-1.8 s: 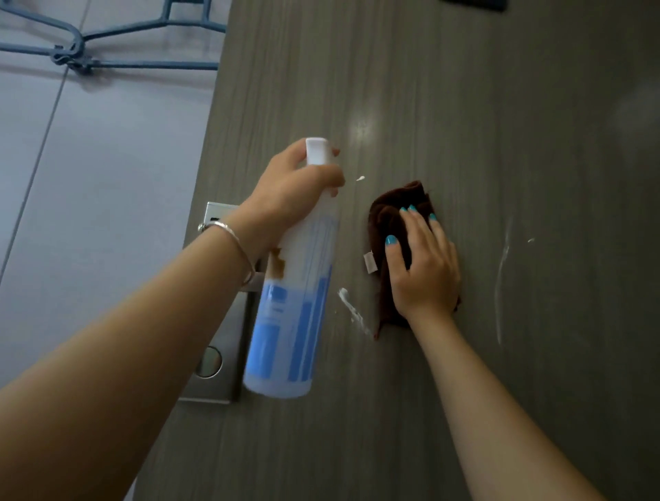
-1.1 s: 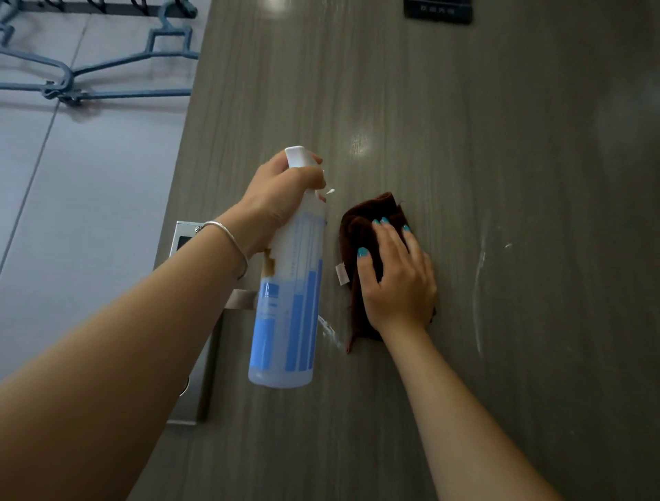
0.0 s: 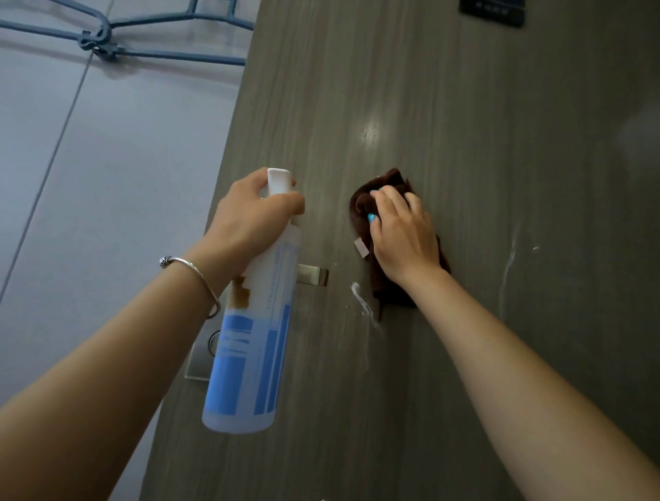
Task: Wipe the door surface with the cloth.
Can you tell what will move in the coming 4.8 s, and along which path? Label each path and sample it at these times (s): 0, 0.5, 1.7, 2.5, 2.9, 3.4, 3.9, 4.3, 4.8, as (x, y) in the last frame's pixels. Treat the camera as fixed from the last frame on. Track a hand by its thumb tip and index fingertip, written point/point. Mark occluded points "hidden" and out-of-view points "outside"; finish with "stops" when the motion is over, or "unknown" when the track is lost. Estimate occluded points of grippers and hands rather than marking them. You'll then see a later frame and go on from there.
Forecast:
white spray bottle with blue label: (259, 307) (262, 309) (257, 314) (255, 318) (253, 321) (256, 322) (259, 316) (258, 308) (257, 316)
dark brown cloth: (395, 241) (393, 219) (393, 266) (390, 208) (407, 213) (388, 247) (384, 263) (385, 294) (380, 338)
left hand: (301, 194)/(297, 174) (302, 196)/(296, 179) (305, 200)/(297, 185) (303, 203)/(301, 186) (303, 201)/(298, 186) (306, 205)/(301, 192) (303, 207)/(302, 190) (304, 209)/(301, 194) (294, 216)/(295, 194)
right hand: (374, 216)/(377, 189) (373, 193)/(375, 173) (367, 241)/(379, 208) (362, 180)/(371, 153) (387, 177)/(416, 153) (355, 232)/(354, 200) (349, 242)/(358, 211) (355, 278)/(359, 243) (349, 320)/(351, 283)

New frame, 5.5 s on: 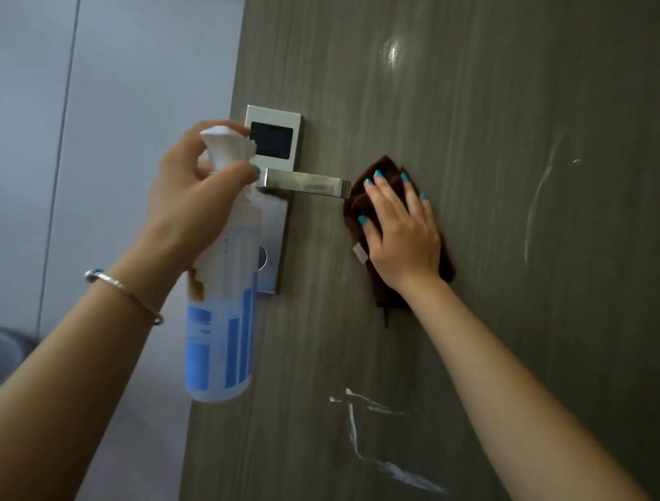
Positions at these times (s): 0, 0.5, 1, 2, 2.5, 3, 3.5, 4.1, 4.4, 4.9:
white spray bottle with blue label: (224, 271) (230, 325) (233, 322) (235, 321) (238, 323) (240, 325) (241, 327) (239, 324) (232, 328) (206, 360)
dark brown cloth: (396, 234) (387, 284) (385, 308) (393, 279) (393, 309) (370, 273) (378, 280) (428, 292) (342, 322) (355, 371)
left hand: (255, 171)/(257, 132) (259, 243)/(258, 210) (263, 239)/(257, 209) (259, 239)/(256, 208) (258, 242)/(255, 210) (260, 242)/(260, 211) (262, 240)/(259, 210) (260, 240)/(259, 212) (259, 245)/(259, 216) (235, 262)/(239, 230)
right hand: (365, 219)/(371, 183) (358, 269)/(364, 234) (355, 293)/(360, 258) (367, 260)/(373, 229) (367, 293)/(370, 260) (344, 256)/(350, 221) (359, 252)/(387, 224) (410, 266)/(428, 237) (315, 313)/(306, 282) (336, 352)/(330, 328)

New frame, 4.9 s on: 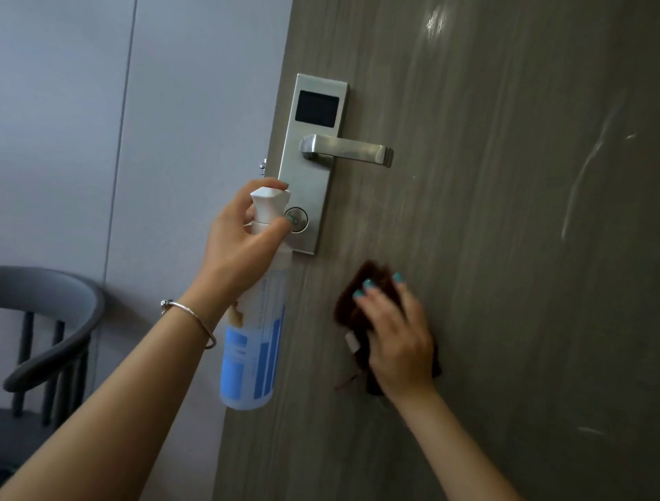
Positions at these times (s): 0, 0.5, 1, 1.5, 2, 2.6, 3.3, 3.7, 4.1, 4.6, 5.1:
white spray bottle with blue label: (258, 302) (268, 287) (266, 267) (280, 254) (279, 259) (285, 279) (289, 337) (290, 330) (301, 295) (293, 290) (301, 271)
dark brown cloth: (386, 326) (432, 261) (410, 218) (477, 249) (437, 276) (417, 309) (407, 366) (413, 329) (392, 264) (398, 270) (473, 262)
left hand: (284, 219)/(289, 190) (295, 204)/(297, 173) (298, 183)/(297, 151) (309, 161)/(310, 126) (311, 164)/(316, 128) (318, 182)/(323, 145) (319, 242)/(327, 205) (318, 233)/(320, 196) (330, 202)/(337, 167) (324, 195)/(330, 159) (329, 179)/(335, 146)
right hand: (368, 309)/(364, 287) (395, 253)/(425, 224) (383, 204)/(405, 176) (456, 233)/(481, 212) (414, 273)/(415, 246) (390, 309)/(388, 281) (421, 325)/(411, 308) (403, 289)/(405, 280) (398, 246)/(435, 213) (361, 264)/(387, 225) (445, 239)/(478, 214)

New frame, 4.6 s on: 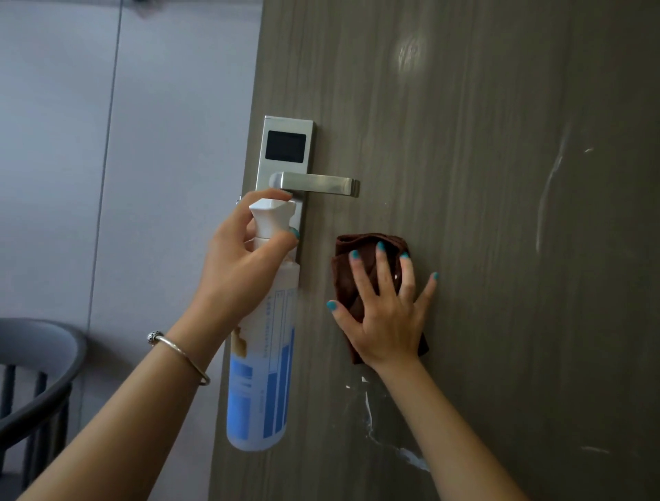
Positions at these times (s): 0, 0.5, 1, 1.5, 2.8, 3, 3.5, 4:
white spray bottle with blue label: (264, 329) (273, 308) (270, 288) (269, 276) (462, 94) (500, 97) (545, 160) (542, 168)
dark brown cloth: (377, 296) (453, 283) (404, 244) (362, 185) (513, 168) (562, 140) (563, 230) (558, 217)
left hand: (291, 231)/(292, 197) (296, 215)/(297, 184) (298, 201)/(301, 167) (298, 189)/(299, 156) (470, 60)/(468, 27) (506, 63)/(504, 33) (531, 126)/(523, 96) (530, 128)/(519, 103)
right hand: (341, 292)/(364, 252) (423, 261)/(452, 234) (376, 237)/(381, 205) (331, 179)/(333, 149) (479, 178)/(480, 149) (527, 150)/(529, 120) (526, 243)/(518, 215) (526, 225)/(523, 197)

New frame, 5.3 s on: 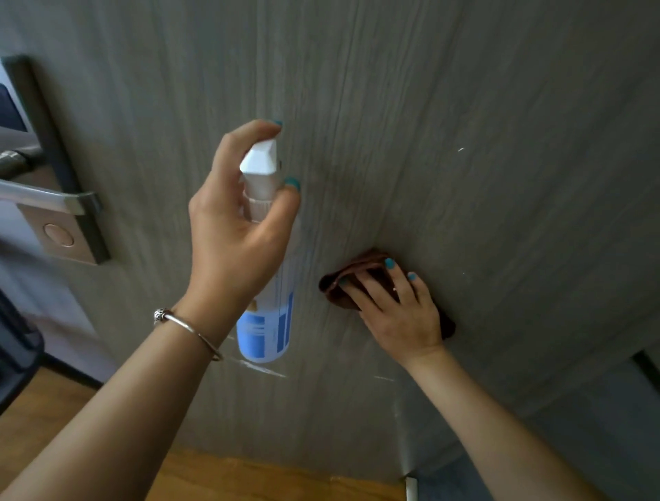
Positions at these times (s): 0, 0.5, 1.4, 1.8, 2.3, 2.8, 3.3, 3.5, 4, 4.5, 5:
white spray bottle with blue label: (267, 265) (318, 268) (329, 295) (326, 299) (330, 279) (318, 293) (313, 315) (317, 315) (317, 319) (244, 356) (120, 364)
dark brown cloth: (384, 293) (458, 217) (476, 211) (470, 213) (490, 192) (478, 290) (476, 337) (425, 339) (403, 344) (407, 345) (347, 342)
left hand: (286, 184)/(278, 133) (339, 183)/(339, 124) (364, 207)/(370, 163) (366, 232)/(373, 204) (362, 211)/(369, 184) (349, 243)/(355, 217) (337, 274)/(344, 248) (339, 276)/(346, 251) (333, 282)/(339, 263) (250, 324)/(240, 318) (128, 326)/(127, 312)
right hand: (364, 292)/(350, 268) (420, 215)/(440, 171) (452, 185)/(473, 141) (457, 188)/(473, 146) (470, 162)/(489, 109) (456, 272)/(472, 238) (466, 316)/(488, 295) (415, 322)/(438, 305) (390, 328)/(407, 312) (389, 329)/(405, 313) (340, 325)/(358, 314)

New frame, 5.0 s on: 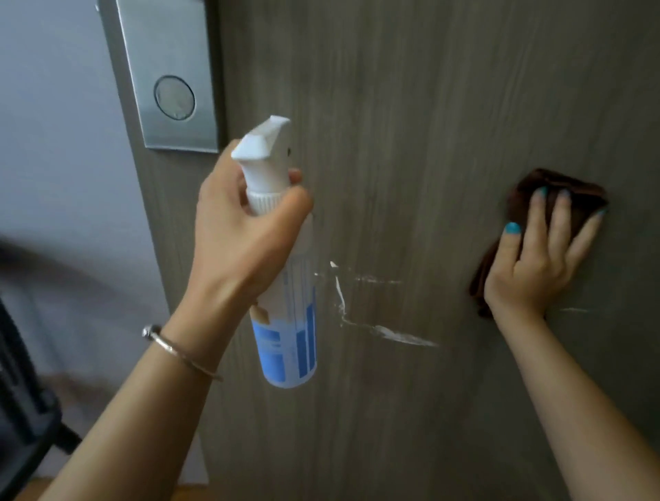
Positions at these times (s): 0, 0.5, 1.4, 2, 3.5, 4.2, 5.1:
white spray bottle with blue label: (280, 269) (268, 376) (228, 375) (213, 381) (260, 406) (227, 424) (210, 422)
dark brown cloth: (538, 243) (409, 275) (393, 294) (334, 292) (350, 282) (343, 327) (350, 328)
left hand: (301, 188)/(297, 165) (281, 310)/(283, 294) (242, 301)/(233, 296) (229, 304)/(218, 306) (279, 333)/(280, 330) (245, 353)/(250, 338) (230, 342)/(232, 334)
right hand: (521, 222)/(548, 194) (391, 264)/(407, 227) (375, 275)/(390, 251) (314, 285)/(318, 252) (333, 267)/(334, 241) (331, 313)/(330, 292) (342, 308)/(339, 287)

